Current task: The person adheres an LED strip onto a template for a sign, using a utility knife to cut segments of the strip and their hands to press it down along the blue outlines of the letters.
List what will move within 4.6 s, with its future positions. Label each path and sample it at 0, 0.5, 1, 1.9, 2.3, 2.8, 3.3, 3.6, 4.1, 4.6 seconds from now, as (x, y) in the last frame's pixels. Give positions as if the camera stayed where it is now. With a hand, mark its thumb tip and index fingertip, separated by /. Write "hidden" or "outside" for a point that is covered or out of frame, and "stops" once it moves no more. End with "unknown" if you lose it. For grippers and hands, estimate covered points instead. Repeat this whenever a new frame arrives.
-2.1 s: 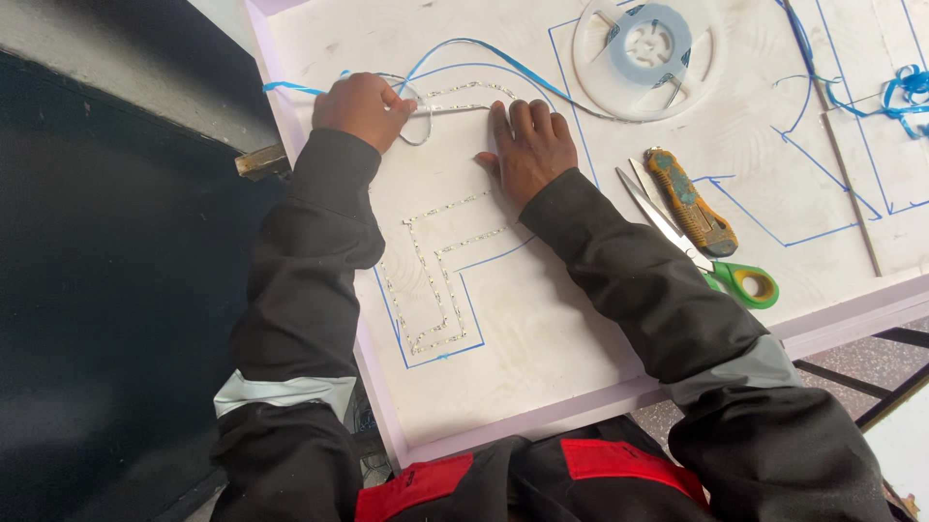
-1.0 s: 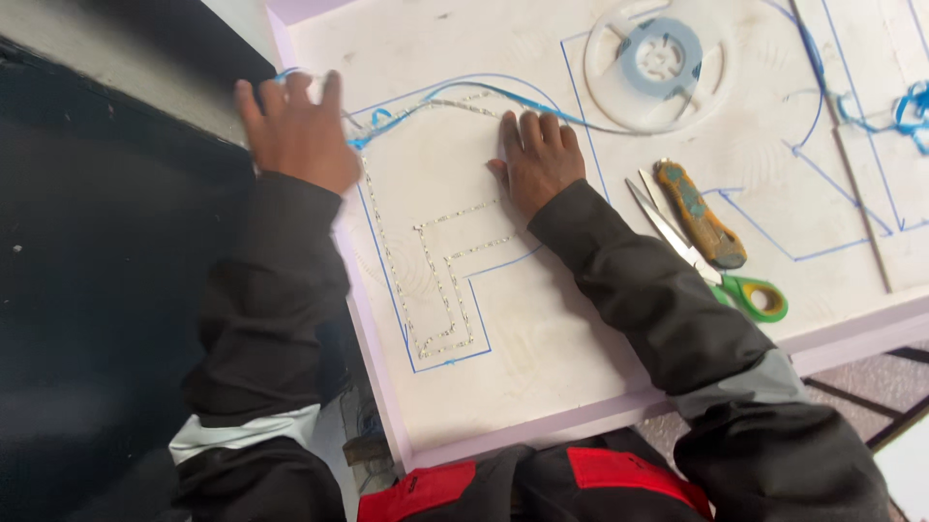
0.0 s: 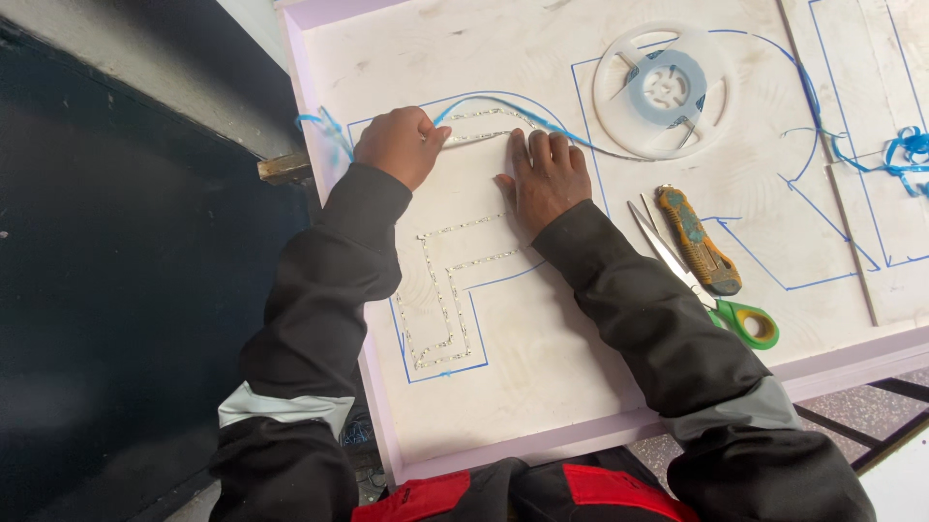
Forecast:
LED strip with blue backing: (457, 103) (463, 99) (456, 103) (441, 117) (427, 122) (429, 123) (421, 128) (416, 140) (406, 142) (401, 141)
peeled blue backing ribbon: (325, 128) (320, 141) (334, 139) (326, 133) (315, 130) (317, 115) (307, 104) (290, 105) (287, 103) (266, 115)
left hand: (438, 132)/(430, 144) (448, 101)/(439, 129) (438, 124)/(420, 137) (417, 137)/(407, 141) (406, 143)/(391, 151) (409, 138)/(388, 160) (405, 146)/(361, 149) (404, 153)/(356, 156) (391, 151)/(354, 149) (381, 151)/(347, 155)
right hand: (501, 174)/(516, 137) (500, 176)/(519, 130) (494, 175)/(518, 131) (486, 179)/(509, 133) (419, 201)/(438, 148) (418, 202)/(439, 143) (417, 204)/(438, 144) (414, 205)/(435, 144) (397, 215)/(410, 155) (379, 208)/(395, 152)

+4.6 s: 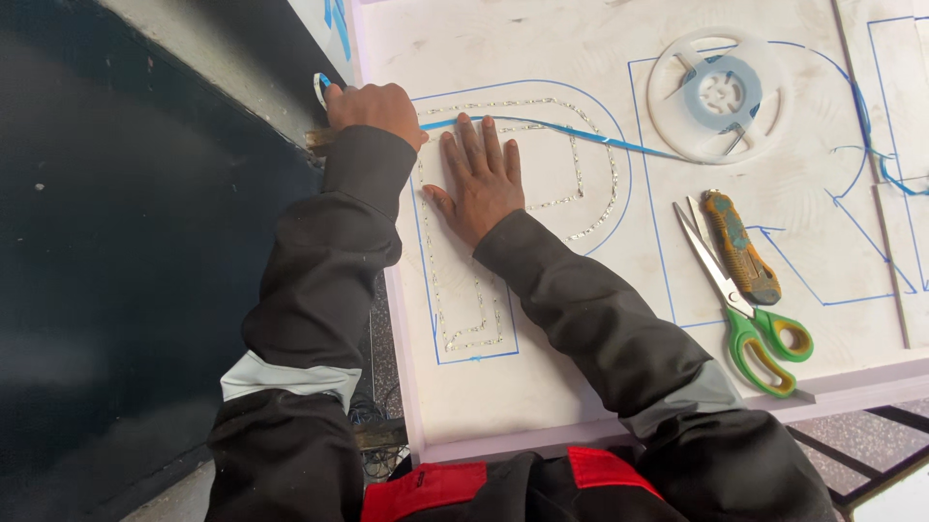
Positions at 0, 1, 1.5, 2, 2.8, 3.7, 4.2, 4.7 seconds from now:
LED strip with blue backing: (453, 122) (448, 122) (442, 122) (446, 118) (437, 118) stops
peeled blue backing ribbon: (324, 83) (353, 91) (366, 108) (367, 127) (369, 134) (374, 145) (375, 153) (385, 182)
left hand: (430, 130)/(397, 131) (429, 139)/(405, 149) (422, 139)/(419, 150) (430, 162)/(421, 157) (434, 157)/(419, 171) (433, 173)/(434, 156) (432, 178)/(434, 158) (432, 196)/(430, 191)
right hand: (425, 186)/(447, 132) (427, 184)/(445, 132) (431, 185)/(441, 136) (441, 181)/(439, 139) (441, 181)/(435, 140) (438, 182)/(435, 139) (442, 176)/(434, 137) (461, 177)/(431, 139)

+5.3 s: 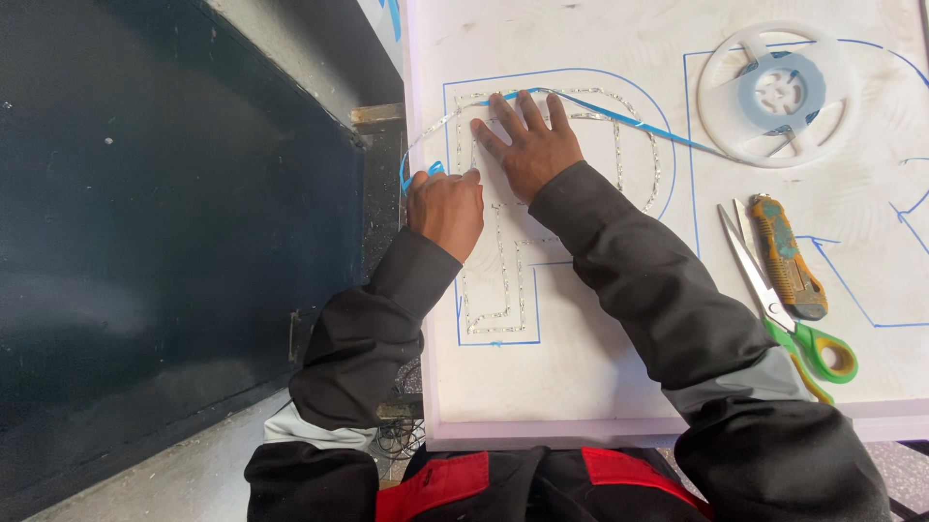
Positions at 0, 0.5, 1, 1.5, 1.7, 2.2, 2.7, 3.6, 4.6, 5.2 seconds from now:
LED strip with blue backing: (476, 103) (477, 105) (476, 107) (475, 106) (474, 106) (482, 110) (481, 110) (474, 168) (481, 205) (494, 213)
peeled blue backing ribbon: (428, 173) (420, 183) (415, 199) (458, 191) (461, 188) (424, 199) (461, 192) (461, 195) (451, 256) (454, 259)
left hand: (476, 186)/(471, 198) (458, 195)/(466, 190) (456, 221)/(464, 219) (462, 213)/(448, 225) (465, 215)/(457, 210) (454, 214)/(461, 187) (449, 218)/(467, 204) (457, 218)/(468, 211) (437, 282)/(441, 288) (454, 294)/(487, 278)
right hand: (504, 158)/(476, 121) (502, 162)/(476, 121) (505, 158)/(476, 121) (507, 156)/(475, 121) (509, 160)/(475, 122) (505, 158)/(479, 125) (500, 158)/(478, 123) (487, 164)/(473, 160) (497, 181)/(467, 173) (497, 199)/(467, 195)

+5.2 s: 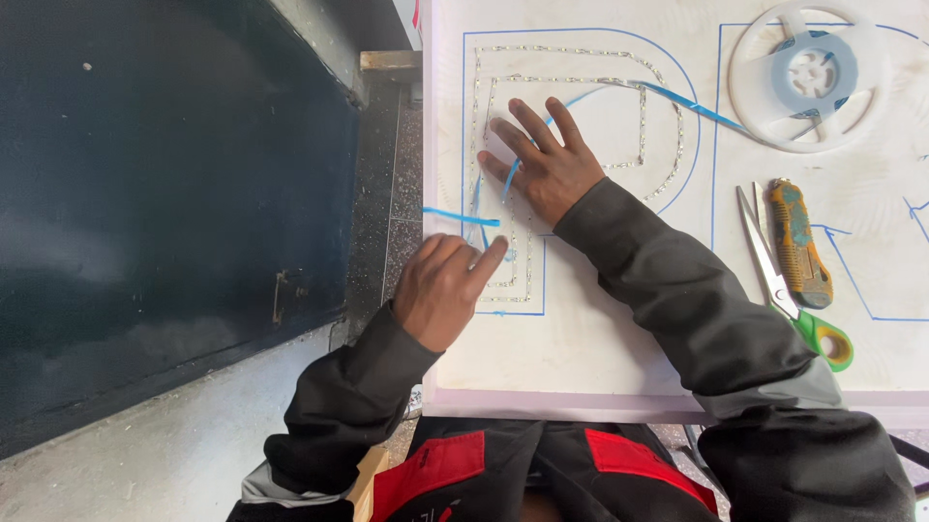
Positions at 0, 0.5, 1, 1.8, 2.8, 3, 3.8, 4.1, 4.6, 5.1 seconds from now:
LED strip with blue backing: (512, 174) (506, 196) (491, 186) (499, 170) (506, 167) (506, 158) (505, 158) (502, 164) (496, 186) (502, 204)
peeled blue backing ribbon: (467, 219) (461, 264) (444, 244) (457, 322) (481, 210) (466, 195) (489, 220) (490, 225) (500, 236) (481, 249)
left hand: (465, 256)/(502, 241) (502, 321)/(516, 316) (498, 290)/(441, 229) (469, 227)/(443, 190) (466, 182)/(474, 189) (481, 188)/(480, 181) (495, 192)/(498, 183) (491, 197)/(492, 185) (499, 219)/(500, 218) (486, 258)/(485, 259)
right hand: (514, 160)/(484, 153) (513, 166)/(479, 157) (513, 173)/(480, 161) (520, 173)/(483, 164) (523, 171)/(486, 159) (523, 172)/(492, 165) (527, 164)/(490, 153) (516, 164)/(489, 159) (506, 175)/(483, 170) (513, 189)/(484, 181)

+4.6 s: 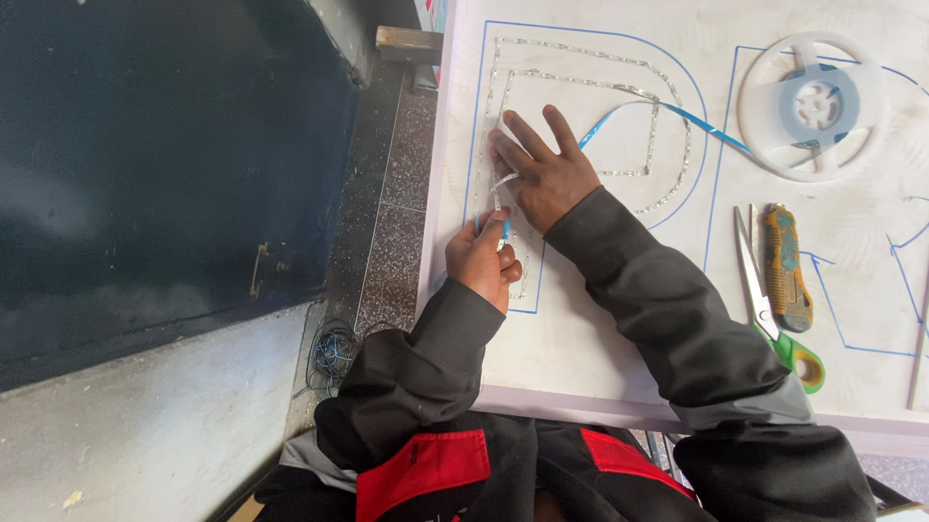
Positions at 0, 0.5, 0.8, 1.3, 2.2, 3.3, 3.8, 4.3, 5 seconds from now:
LED strip with blue backing: (505, 180) (509, 199) (508, 204) (507, 214) (512, 238) (510, 260) (510, 265) (535, 329) (597, 320)
peeled blue backing ribbon: (505, 231) (483, 241) (484, 258) (469, 290) (446, 293) (445, 310) (445, 311) (440, 296) (478, 268)
left hand: (505, 214)/(505, 212) (487, 251)/(485, 252) (484, 267)/(486, 267) (476, 277)/(477, 256) (482, 295)/(468, 310) (489, 322)/(471, 349) (479, 356)/(463, 347) (440, 275)/(442, 250) (462, 291)/(467, 297)
right hand: (516, 170)/(493, 162) (521, 184)/(494, 173) (519, 187)/(490, 176) (520, 199)/(487, 185) (511, 226)/(486, 216) (506, 253)/(478, 239) (508, 266)/(478, 252) (520, 346)/(541, 340) (507, 346)/(517, 317)

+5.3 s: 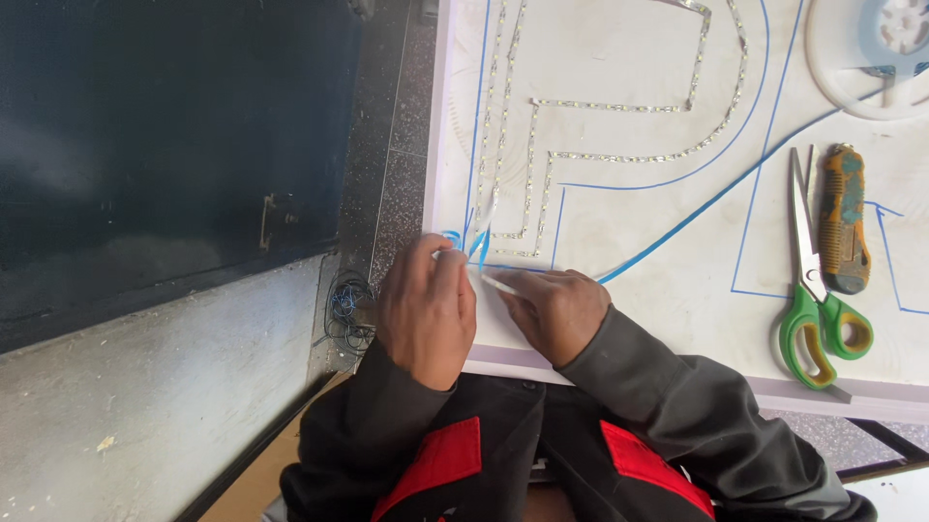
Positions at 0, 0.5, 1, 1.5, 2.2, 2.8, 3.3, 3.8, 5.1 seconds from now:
LED strip with blue backing: (502, 287) (500, 280) (607, 294) (501, 288) (522, 284) (521, 291) (494, 303) (521, 270) (518, 277)
orange utility knife: (845, 219) (845, 219) (845, 219) (845, 219) (845, 219) (845, 219) (845, 219) (849, 201) (572, 243)
peeled blue backing ribbon: (462, 244) (468, 266) (460, 255) (452, 245) (435, 257) (436, 258) (457, 304) (478, 279) (423, 238)
left hand: (456, 267)/(460, 261) (472, 294)/(466, 270) (513, 225)/(486, 210) (479, 247)/(474, 255) (472, 246)/(467, 265) (479, 257)/(481, 263) (451, 277)/(443, 288) (483, 239)/(474, 259) (468, 228)/(458, 247)
right hand: (504, 291)/(498, 273) (505, 300)/(497, 284) (515, 305)/(512, 300) (510, 315)/(501, 297) (520, 225)/(485, 209) (523, 237)/(486, 223) (601, 285)/(585, 264) (828, 231)/(874, 223) (594, 240)/(561, 240)

